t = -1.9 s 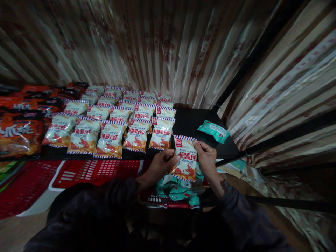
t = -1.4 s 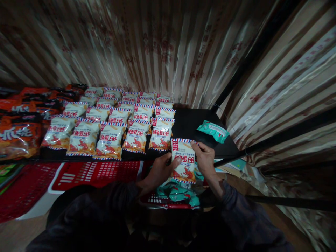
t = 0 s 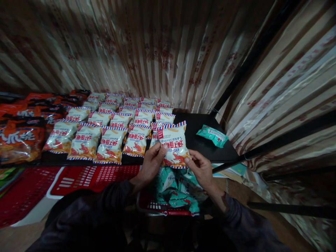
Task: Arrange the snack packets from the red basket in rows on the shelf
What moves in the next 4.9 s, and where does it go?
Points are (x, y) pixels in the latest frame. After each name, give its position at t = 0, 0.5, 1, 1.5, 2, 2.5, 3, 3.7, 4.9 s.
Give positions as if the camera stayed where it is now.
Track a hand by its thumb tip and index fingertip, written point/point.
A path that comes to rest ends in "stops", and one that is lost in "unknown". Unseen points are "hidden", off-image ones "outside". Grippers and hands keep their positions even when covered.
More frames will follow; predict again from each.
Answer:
white shrimp snack packet with striped edges: (174, 145) (178, 146) (180, 151) (175, 153) (180, 167) (181, 170) (181, 168) (170, 148) (185, 138)
left hand: (169, 146)/(169, 152) (170, 148)/(164, 140) (173, 151)/(175, 145) (176, 154)/(176, 148) (178, 164)/(185, 160) (182, 162)/(184, 158) (181, 160)/(182, 158) (166, 140)/(167, 139) (179, 156)/(178, 150)
right hand: (184, 159)/(182, 153) (184, 167)/(188, 157) (179, 170)/(180, 162) (174, 180)/(170, 173) (193, 147)/(189, 152) (192, 151)/(190, 156) (193, 148)/(192, 156) (178, 165)/(176, 164) unknown

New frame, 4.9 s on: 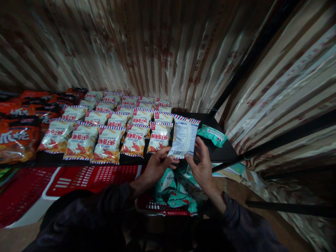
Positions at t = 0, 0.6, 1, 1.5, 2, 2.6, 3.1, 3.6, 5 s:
white shrimp snack packet with striped edges: (184, 137) (184, 141) (186, 145) (189, 141) (190, 139) (176, 143) (163, 145) (165, 146) (165, 147)
left hand: (178, 156)/(177, 150) (182, 169)/(181, 156) (181, 173)/(185, 159) (180, 172)/(189, 161) (178, 166)/(186, 152) (167, 165)/(173, 153) (153, 167)/(162, 155) stops

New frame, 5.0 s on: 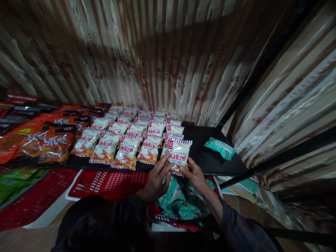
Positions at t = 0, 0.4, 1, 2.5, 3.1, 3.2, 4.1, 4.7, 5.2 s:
white shrimp snack packet with striped edges: (178, 155) (181, 158) (177, 155) (170, 152) (173, 151) (173, 151) (172, 151) (172, 152) (172, 149)
left hand: (168, 173)/(175, 164) (170, 178)/(179, 168) (166, 171)/(174, 161) (164, 168)/(163, 153) (167, 167)/(164, 152) (168, 166)/(165, 151) (169, 158)/(158, 143) (171, 158)/(168, 144) (172, 154)/(167, 141)
right hand: (180, 167)/(180, 156) (183, 169)/(182, 158) (178, 164)/(178, 156) (174, 160)/(174, 151) (178, 158)/(181, 145) (177, 157)/(181, 145) (185, 146)/(185, 140) (183, 131)/(181, 128) (182, 131)/(182, 128)

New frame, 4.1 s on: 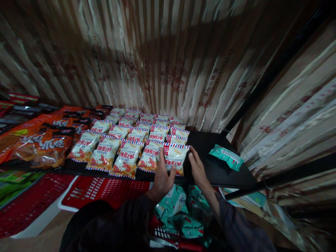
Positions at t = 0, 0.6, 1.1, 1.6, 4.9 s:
left hand: (172, 166)/(161, 149) (174, 166)/(171, 151) (176, 162)/(171, 147) (179, 165)/(174, 151) (104, 111)/(112, 118)
right hand: (190, 154)/(189, 146) (187, 137)/(185, 134) (186, 137)/(186, 133) (187, 153)/(187, 145) unknown

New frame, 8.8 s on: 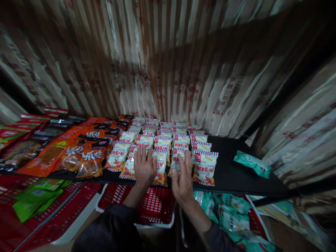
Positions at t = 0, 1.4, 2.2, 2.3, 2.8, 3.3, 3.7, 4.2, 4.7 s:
left hand: (155, 157)/(151, 148) (204, 159)/(198, 144) (202, 160)/(191, 145) (202, 162)/(191, 146) (206, 167)/(196, 151) (206, 166)/(195, 150) (205, 165)/(195, 150) (204, 164)/(192, 146) (204, 163)/(192, 147)
right hand: (175, 170)/(178, 155) (212, 152)/(206, 148) (207, 159)/(208, 152) (209, 158)/(210, 151) (209, 155)/(208, 150) (218, 150)/(211, 145) (215, 139)/(208, 137) (211, 136)/(202, 136) (206, 136)/(200, 137)

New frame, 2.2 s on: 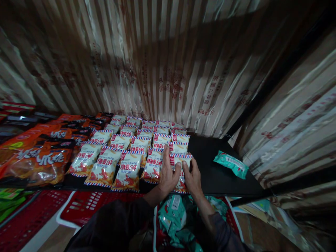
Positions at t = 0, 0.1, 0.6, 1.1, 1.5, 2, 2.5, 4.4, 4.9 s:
left hand: (177, 163)/(167, 147) (178, 165)/(167, 148) (182, 170)/(173, 153) (182, 169)/(172, 152) (182, 168)/(172, 152) (181, 167)/(169, 149) (181, 165)/(169, 149) (170, 127)/(172, 124) (163, 131)/(167, 133)
right hand: (184, 162)/(187, 154) (185, 161)/(189, 153) (186, 158)/(187, 152) (196, 151)/(192, 146) (195, 140)/(190, 137) (191, 137)/(185, 137) (187, 136)/(182, 137) unknown

